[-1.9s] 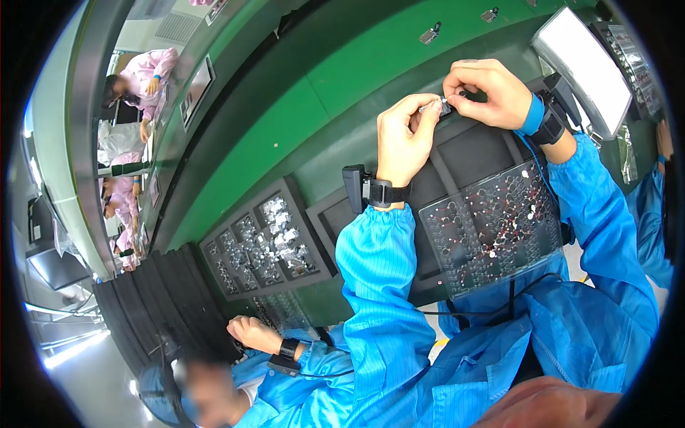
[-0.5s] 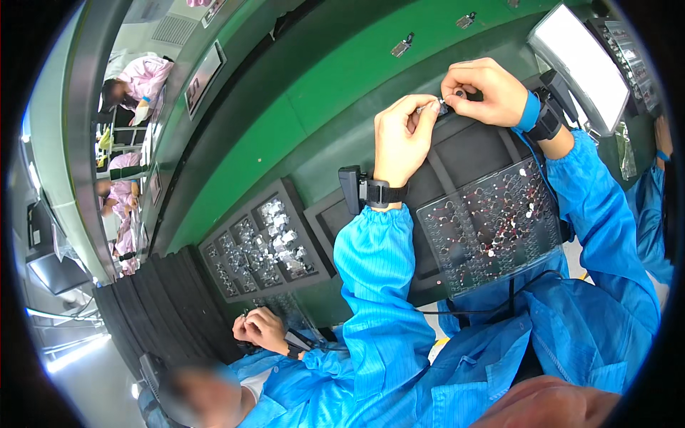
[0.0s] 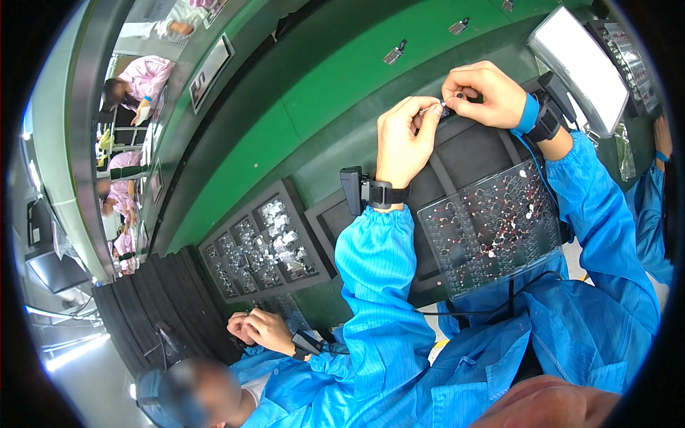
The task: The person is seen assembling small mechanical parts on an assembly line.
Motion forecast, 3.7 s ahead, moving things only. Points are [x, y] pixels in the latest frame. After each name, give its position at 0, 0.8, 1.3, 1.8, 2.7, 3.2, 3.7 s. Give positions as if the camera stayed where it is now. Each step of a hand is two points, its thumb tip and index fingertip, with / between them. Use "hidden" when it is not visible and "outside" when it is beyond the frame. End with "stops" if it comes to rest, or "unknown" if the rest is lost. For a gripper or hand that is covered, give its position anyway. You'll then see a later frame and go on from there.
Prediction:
small metal module with flex cable: [444, 108] [449, 105] [435, 120] stops
right hand: [454, 102]/[453, 96] [454, 102]/[455, 96] [441, 112]/[443, 107] [445, 113]/[446, 107] stops

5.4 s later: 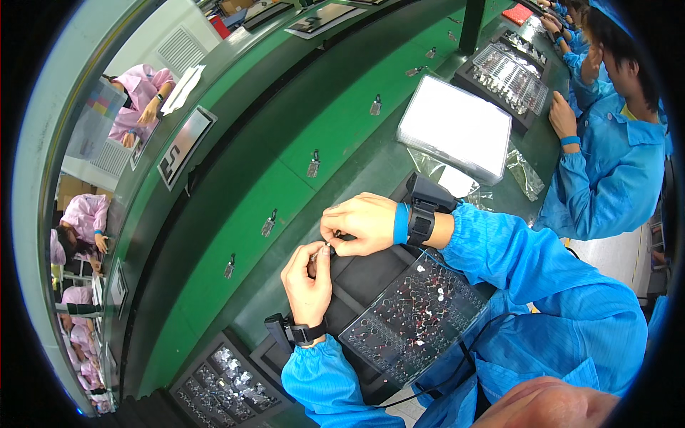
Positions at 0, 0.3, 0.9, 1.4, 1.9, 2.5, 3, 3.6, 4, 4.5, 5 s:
small metal module with flex cable: [330, 248] [329, 250] [336, 236] [341, 243] stops
right hand: [335, 244]/[335, 235] [336, 246]/[335, 236] [341, 232]/[342, 225] [344, 237]/[345, 230] [338, 233]/[341, 226] [342, 235]/[342, 229] stops

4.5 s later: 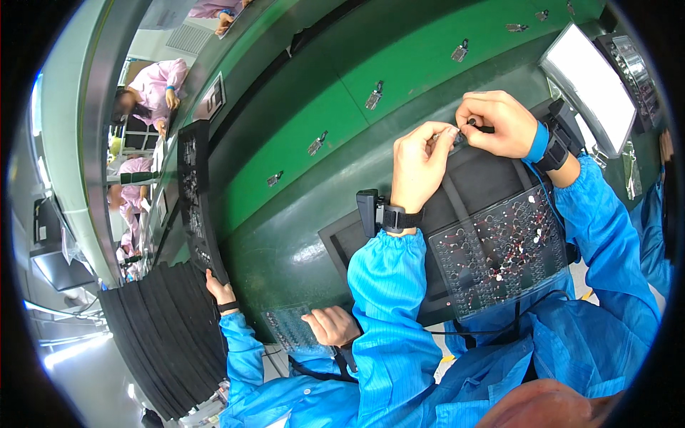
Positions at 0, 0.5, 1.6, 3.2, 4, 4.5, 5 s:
small metal module with flex cable: [458, 138] [457, 139] [406, 175] [403, 194] stops
small metal module with flex cable: [317, 143] [317, 143] [317, 143] [317, 143] [274, 175] hidden hidden
small metal module with flex cable: [375, 96] [375, 96] [375, 96] [375, 96] [375, 96] [311, 141] [308, 146]
left hand: [450, 132]/[450, 131] [450, 135]/[451, 132] [396, 181]/[389, 171] [387, 200]/[384, 192] [274, 180]/[268, 173] [310, 150]/[303, 146] [305, 153]/[297, 142]
right hand: [468, 130]/[469, 123] [466, 131]/[467, 124] [457, 119]/[453, 108] [455, 121]/[453, 116] stops

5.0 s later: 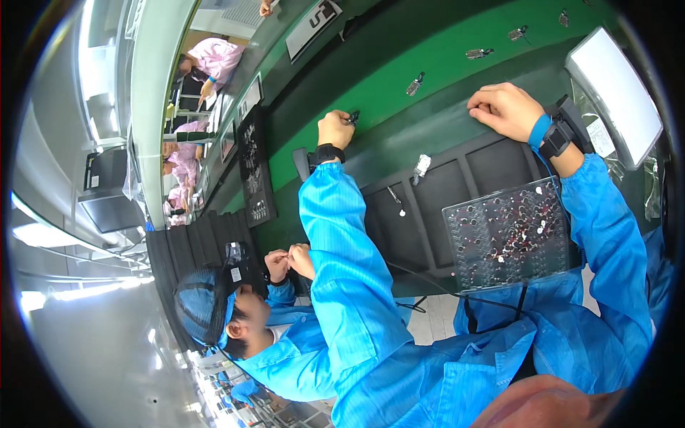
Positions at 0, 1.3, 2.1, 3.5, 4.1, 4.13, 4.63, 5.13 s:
clear plastic component tray: [506, 234] [507, 232] [510, 230] [518, 236] [515, 240] [515, 240] [513, 246] [501, 166]
black foam tray with long compartments: [469, 203] [474, 194] [415, 196] [319, 148] stops
black foam tray with short dividers: hidden hidden hidden [511, 73] [447, 109] [448, 111] [460, 138] [457, 155]
small metal module with flex cable: [352, 118] [398, 208] [398, 208] hidden hidden hidden hidden hidden
left hand: [351, 124]/[345, 114] [384, 236]/[366, 229] [365, 289]/[345, 284] [447, 172]/[451, 148] [400, 221]/[403, 206] [400, 226]/[403, 211] [411, 247]/[411, 230] [424, 239]/[412, 223]
right hand: [476, 110]/[477, 107] [557, 209]/[563, 187] [561, 191]/[558, 181] [569, 207]/[564, 199] [560, 202]/[556, 196] [560, 201]/[556, 195] [556, 207]/[553, 200] [547, 130]/[543, 124]

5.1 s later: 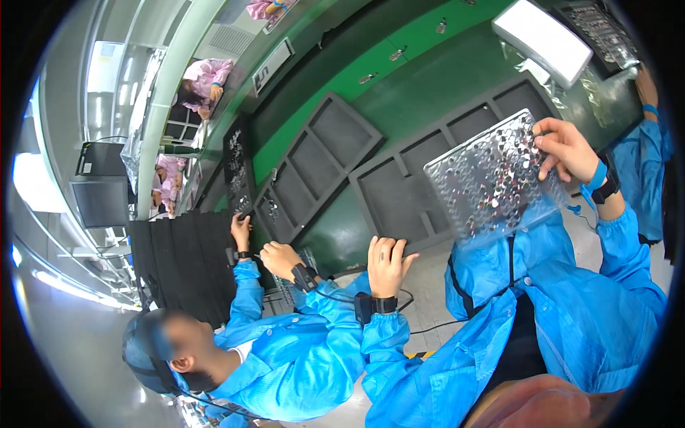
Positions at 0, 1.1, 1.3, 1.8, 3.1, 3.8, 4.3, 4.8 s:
black foam tray with short dividers: [449, 171] [481, 209] stops
small metal module with flex cable: [367, 78] [357, 80] [368, 75] [388, 64] [418, 215] [424, 234] stops
small metal module with flex cable: [398, 53] [398, 53] [372, 19] [397, 35] [422, 212] [434, 233] stops
small metal module with flex cable: [441, 26] [441, 26] [441, 26] [441, 26] [547, 112] [560, 147] stops
small metal module with flex cable: hidden hidden outside outside outside outside outside [478, 3]
left hand: [416, 257]/[404, 241] [363, 92]/[358, 87] [390, 70]/[380, 67] [393, 78]/[383, 71] [413, 206]/[410, 195] [391, 192]/[391, 185] [382, 224]/[368, 208] [399, 240]/[387, 231]
right hand: [540, 141]/[535, 136] [543, 92]/[530, 77] [538, 106]/[509, 66] [455, 48]/[445, 35] [554, 114]/[553, 111] [562, 66]/[543, 62] [519, 42]/[513, 45] [473, 45]/[473, 37]

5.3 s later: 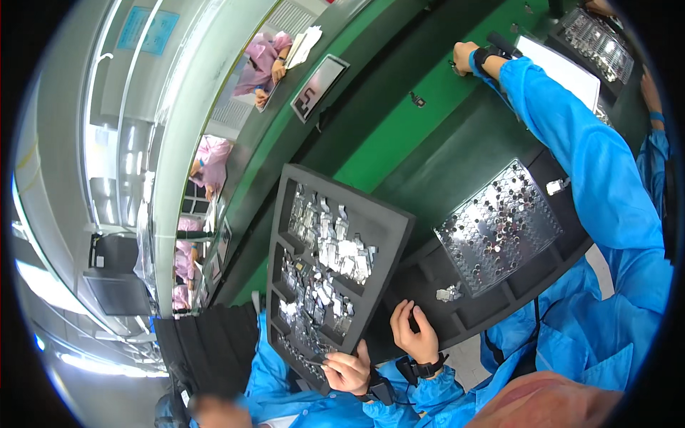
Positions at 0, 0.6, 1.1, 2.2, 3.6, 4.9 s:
small metal module with flex cable: [417, 101] [417, 101] [417, 101] [415, 127] hidden hidden
small metal module with flex cable: [455, 67] [424, 95] [428, 127] hidden hidden hidden
tiny wired component with white tab: hidden hidden hidden hidden [521, 230] [560, 176]
left hand: [397, 330]/[386, 324] [423, 301]/[420, 296] [412, 319]/[410, 315] [427, 308]/[424, 304] [467, 298]/[460, 289] [438, 294]/[435, 294]
right hand: [449, 89]/[444, 83] [429, 96]/[432, 85] [425, 120]/[425, 115] [419, 132]/[423, 123] [533, 232]/[524, 224] [574, 175]/[567, 169]

